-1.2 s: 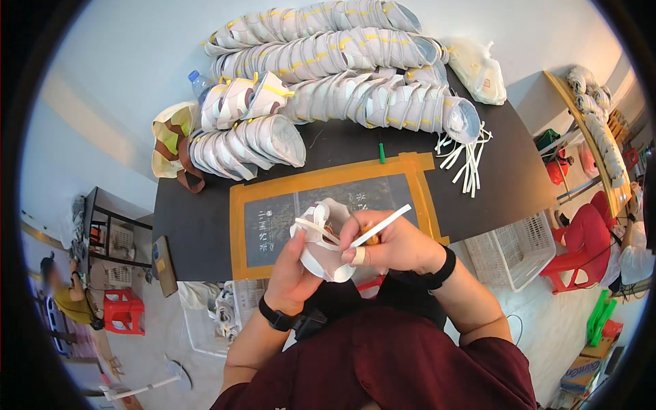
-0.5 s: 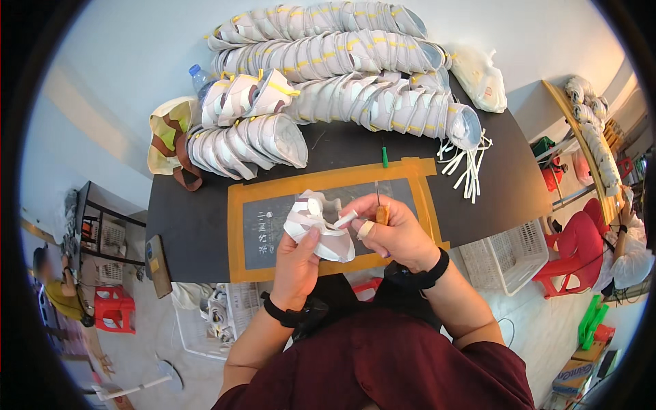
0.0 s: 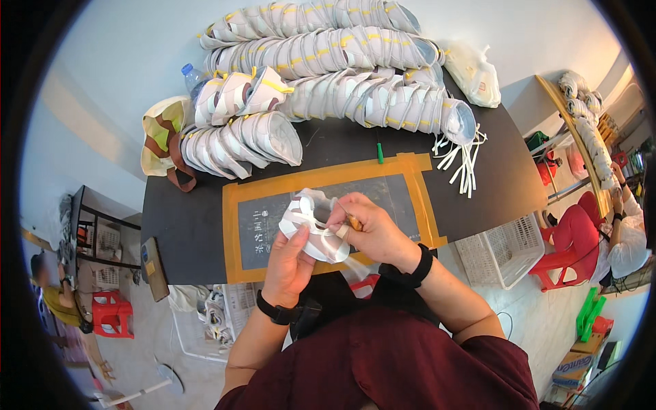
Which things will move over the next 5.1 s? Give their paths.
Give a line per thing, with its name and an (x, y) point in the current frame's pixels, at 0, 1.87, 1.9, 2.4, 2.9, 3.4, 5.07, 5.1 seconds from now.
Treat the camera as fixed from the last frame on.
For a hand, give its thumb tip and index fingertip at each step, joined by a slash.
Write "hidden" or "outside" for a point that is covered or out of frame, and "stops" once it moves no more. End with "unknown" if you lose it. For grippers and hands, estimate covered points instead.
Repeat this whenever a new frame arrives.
white and mauve shoe upper: (313, 225) (313, 217) (312, 217) (314, 217) (313, 218) (299, 206) (315, 208) (315, 207)
awl with orange wooden handle: (353, 220) (355, 227) (355, 228) (357, 230) (353, 237) (367, 236) hidden hidden
white elastic lace: (332, 227) (328, 224) (328, 224) (328, 225) (329, 227) (332, 207) hidden hidden
left hand: (304, 227)/(305, 203) (316, 231)/(312, 210) (316, 231)/(312, 210) (319, 237)/(314, 213) (326, 242)/(320, 217) (312, 223)/(305, 207) (316, 232)/(315, 222) (315, 232)/(314, 223)
right hand: (333, 232)/(330, 225) (333, 231)/(335, 227) (332, 232)/(335, 227) (333, 230)/(339, 227) (335, 235)/(340, 230) (364, 233)/(352, 234) (336, 233)/(333, 230) (334, 232)/(332, 230)

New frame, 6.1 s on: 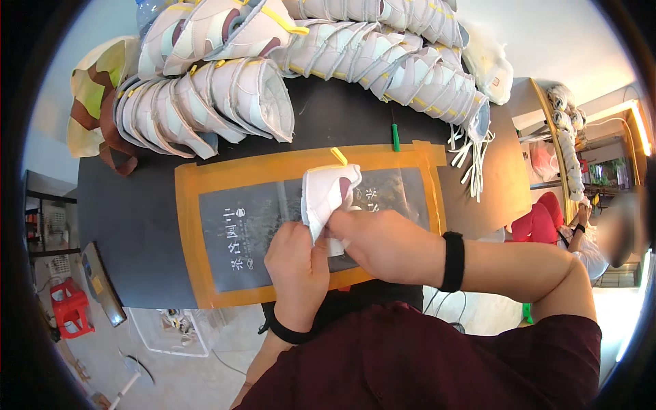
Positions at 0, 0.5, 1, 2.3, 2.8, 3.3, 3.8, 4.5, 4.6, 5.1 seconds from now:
white and mauve shoe upper: (327, 197) (318, 193) (294, 205) (318, 193) (316, 193) (311, 226) (318, 264) (316, 260) stops
awl with orange wooden handle: hidden hidden (334, 231) hidden (325, 224) (431, 221) (370, 235) (357, 246) (361, 247) (353, 241)
white elastic lace: hidden hidden (334, 212) (335, 210) (342, 229) (349, 247) (348, 284) (342, 278) stops
left hand: (321, 235)/(315, 230) (314, 229)/(306, 230) (298, 221)/(294, 201) (312, 234)/(306, 220) (312, 221)/(308, 213) (307, 243)/(302, 212) (309, 270)/(305, 230) (312, 258)/(305, 228) stops
right hand: (350, 246)/(340, 237) (343, 239)/(334, 232) (353, 248)/(331, 224) (340, 241)/(341, 233) (327, 232)/(325, 239) (406, 245)/(401, 227) (349, 259)/(333, 258) (336, 260)/(332, 251) (336, 262)/(329, 256) (342, 249)/(339, 238)

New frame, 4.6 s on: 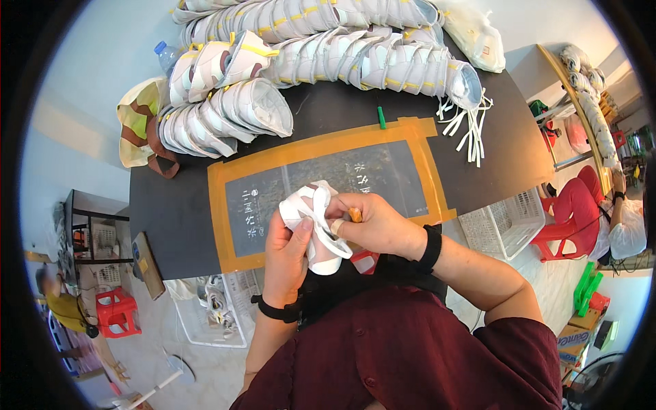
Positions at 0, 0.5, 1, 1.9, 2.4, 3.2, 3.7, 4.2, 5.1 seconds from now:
white and mauve shoe upper: (313, 224) (316, 222) (319, 226) (320, 226) (304, 235) (317, 207) (321, 203) (323, 207) (331, 211)
awl with orange wooden handle: (353, 213) (347, 209) (363, 202) (333, 214) (360, 195) (369, 211) (371, 215) (380, 207) (385, 217)
white elastic lace: (334, 243) (337, 242) (336, 238) (332, 237) (322, 234) (334, 189) (337, 188) (338, 192) (351, 199)
left hand: (308, 220)/(304, 200) (311, 224)/(306, 203) (311, 230)/(308, 206) (316, 236)/(316, 206) (284, 227)/(297, 201) (314, 239)/(314, 232) (323, 234)/(323, 218) (333, 237)/(331, 217) (340, 238)/(336, 225)
right hand: (330, 227)/(325, 222) (336, 217)/(335, 208) (346, 219)/(334, 209) (335, 223)/(334, 212) (345, 222)/(348, 220) (342, 225)/(344, 217) (338, 229)/(337, 216) (348, 219)/(345, 209) (354, 220)/(356, 217)

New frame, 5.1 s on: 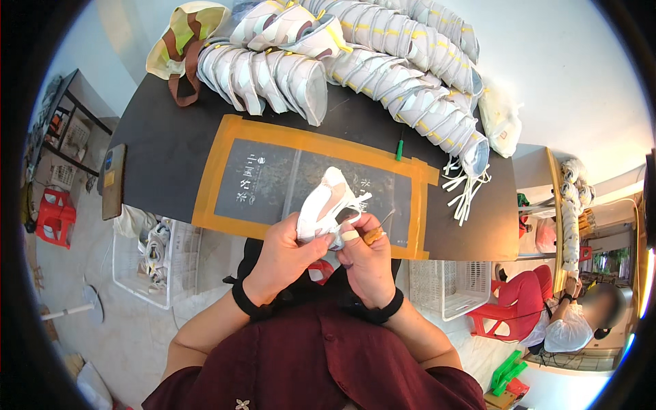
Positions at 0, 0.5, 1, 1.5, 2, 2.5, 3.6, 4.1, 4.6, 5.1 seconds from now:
white and mauve shoe upper: (328, 209) (330, 209) (330, 207) (322, 185) (323, 187) (325, 189) (310, 179) (307, 180) (324, 191) (311, 184)
awl with orange wooden handle: (374, 234) (374, 238) (373, 237) (344, 231) (343, 230) (338, 225) hidden hidden hidden (378, 243)
white elastic lace: (352, 206) (354, 209) (354, 208) (346, 184) (347, 187) (346, 190) (337, 181) (334, 182) (324, 179) (314, 176)
left hand: (327, 237)/(328, 223) (329, 238)/(330, 224) (330, 233)/(329, 223) (323, 210)/(318, 203) (324, 213)/(320, 205) (320, 214)/(317, 204) (304, 209)/(305, 201) (300, 204)/(301, 199) (313, 208)/(309, 206) (299, 198)/(306, 189)
right hand: (345, 226)/(349, 224) (345, 230)/(348, 225) (346, 229)/(351, 224) (347, 239)/(340, 233) (348, 234)/(338, 230) (342, 229)/(343, 225) (324, 214)/(326, 212) (317, 214)/(317, 212) (320, 221)/(318, 227) (350, 251)/(363, 247)

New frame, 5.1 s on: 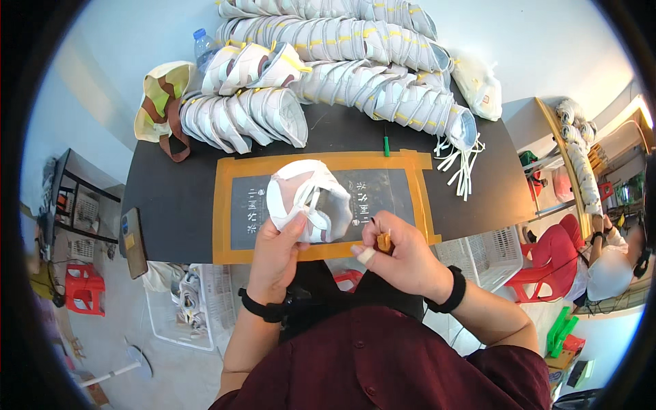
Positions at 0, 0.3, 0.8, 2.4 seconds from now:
white and mauve shoe upper: (309, 201) (320, 219) (319, 219) (320, 239)
awl with orange wooden handle: (382, 239) (366, 239) (353, 232) (412, 231)
white elastic lace: (310, 193) (324, 199) (331, 200) (321, 230)
left hand: (301, 217)/(305, 207) (313, 227)/(314, 215) (324, 228)/(322, 217) (296, 234)/(304, 218)
right hand: (357, 252)/(369, 246) (350, 238)/(342, 222) (342, 238)/(332, 223) (382, 233)/(373, 224)

